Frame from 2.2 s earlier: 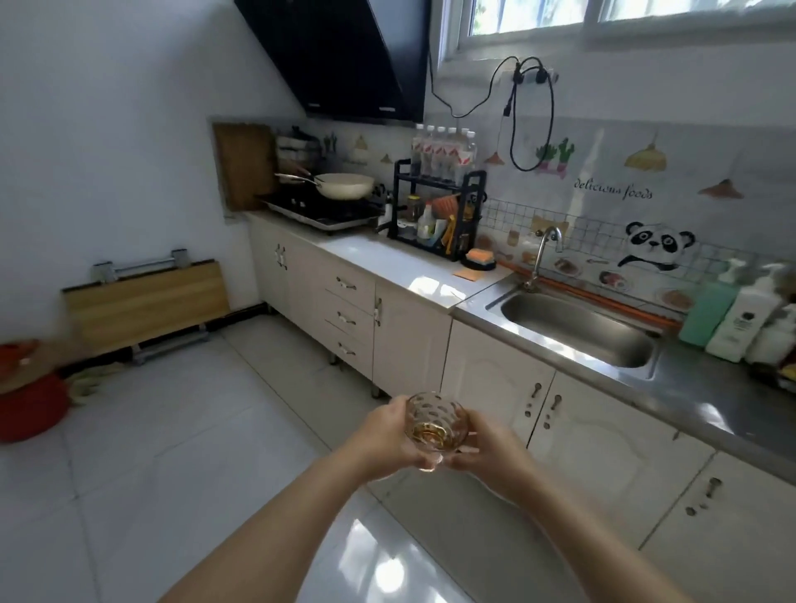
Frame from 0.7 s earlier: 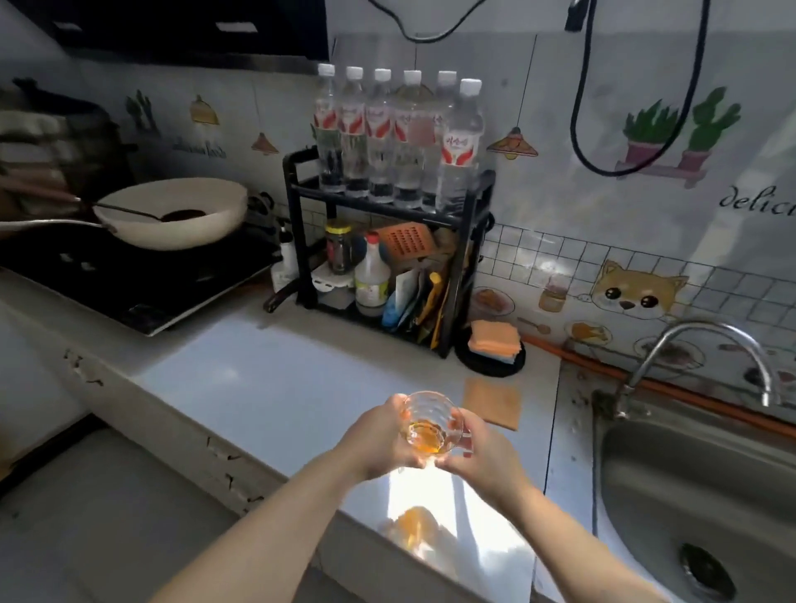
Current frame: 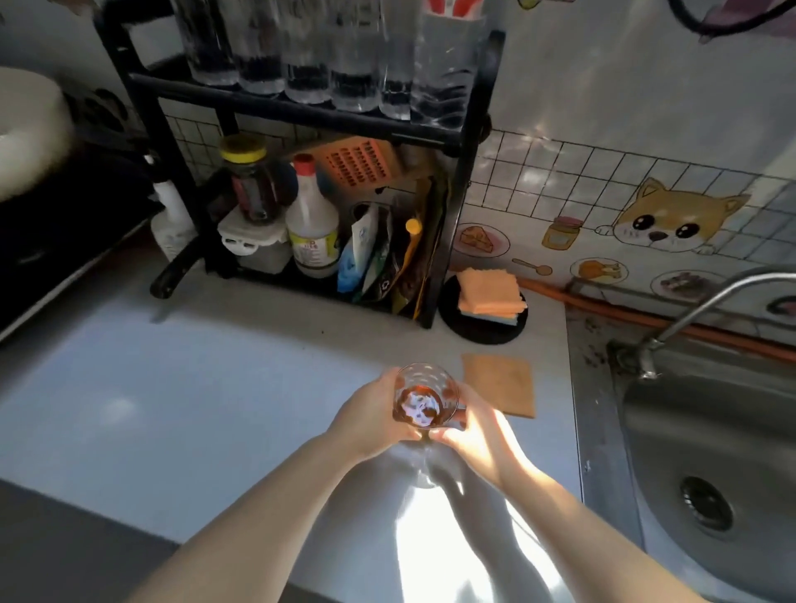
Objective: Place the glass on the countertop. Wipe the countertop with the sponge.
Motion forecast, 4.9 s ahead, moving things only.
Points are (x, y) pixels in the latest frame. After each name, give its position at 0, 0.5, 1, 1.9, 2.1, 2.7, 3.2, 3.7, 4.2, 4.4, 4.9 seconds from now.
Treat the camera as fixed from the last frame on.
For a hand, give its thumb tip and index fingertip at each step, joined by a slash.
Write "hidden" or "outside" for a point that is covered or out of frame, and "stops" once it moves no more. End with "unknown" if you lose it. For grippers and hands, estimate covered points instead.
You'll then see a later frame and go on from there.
flat orange sponge cloth: (499, 384) (499, 384) (495, 377) (497, 434) (511, 459) outside hidden hidden hidden hidden hidden
left hand: (432, 432)/(415, 369) (425, 425)/(408, 361) (410, 479)/(388, 434) (419, 491)/(405, 442) (447, 502)/(434, 445) outside unknown
right hand: (426, 427)/(427, 391) (424, 428)/(426, 380) (469, 391)/(478, 356) (481, 448)/(466, 443) (524, 485)/(493, 471) outside unknown

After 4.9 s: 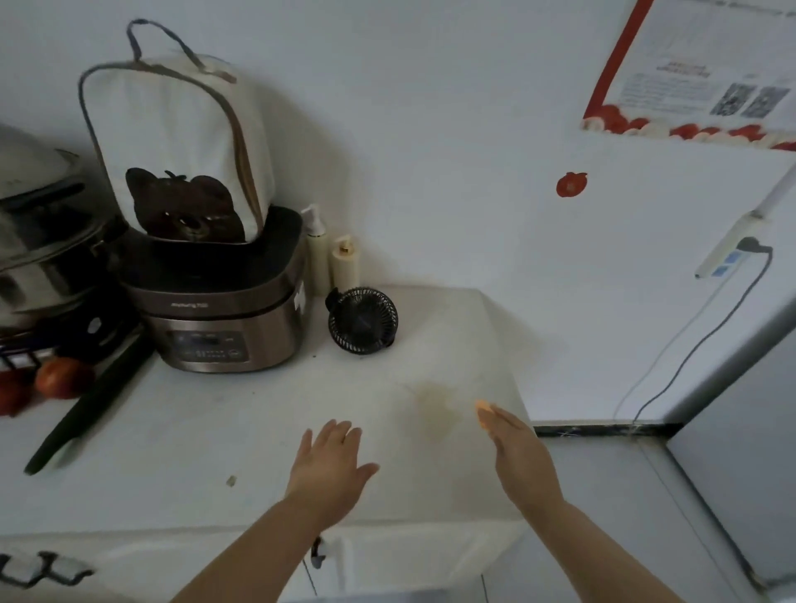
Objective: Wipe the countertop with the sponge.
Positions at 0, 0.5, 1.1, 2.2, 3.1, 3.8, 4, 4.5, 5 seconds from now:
flat orange sponge cloth: (486, 413) (444, 424) (444, 431) (419, 422) (417, 378) (418, 424) (435, 426) (431, 394) (421, 343)
left hand: (374, 452)/(357, 415) (370, 424)/(358, 394) (369, 424)/(356, 426) (366, 436)/(353, 427) (359, 436)/(348, 422) (357, 427)/(348, 408) (356, 436)/(348, 425) (358, 433)/(350, 421) (356, 415)/(349, 406)
right hand: (495, 432)/(476, 408) (438, 413)/(443, 407) (426, 429)/(436, 428) (405, 429)/(412, 420) (395, 381)/(408, 367) (398, 427)/(409, 420) (423, 430)/(429, 420) (426, 407)/(434, 385) (411, 351)/(412, 334)

